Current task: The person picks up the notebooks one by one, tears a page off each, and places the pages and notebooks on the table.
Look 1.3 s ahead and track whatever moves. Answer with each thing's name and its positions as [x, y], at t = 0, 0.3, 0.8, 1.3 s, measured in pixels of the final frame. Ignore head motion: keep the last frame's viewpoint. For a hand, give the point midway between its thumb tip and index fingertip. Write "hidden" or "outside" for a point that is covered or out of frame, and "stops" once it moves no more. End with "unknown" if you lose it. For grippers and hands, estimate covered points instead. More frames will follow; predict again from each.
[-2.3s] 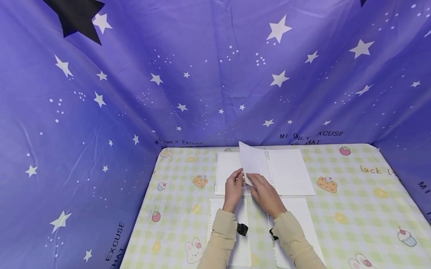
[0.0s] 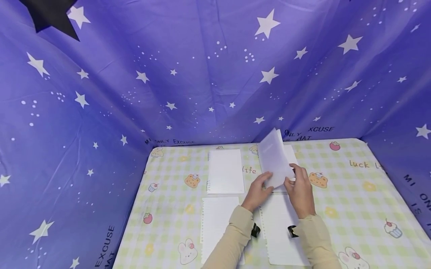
left hand: [278, 180] [279, 183] [279, 187] [280, 190]
right hand: [295, 171] [302, 174] [307, 178] [310, 183]

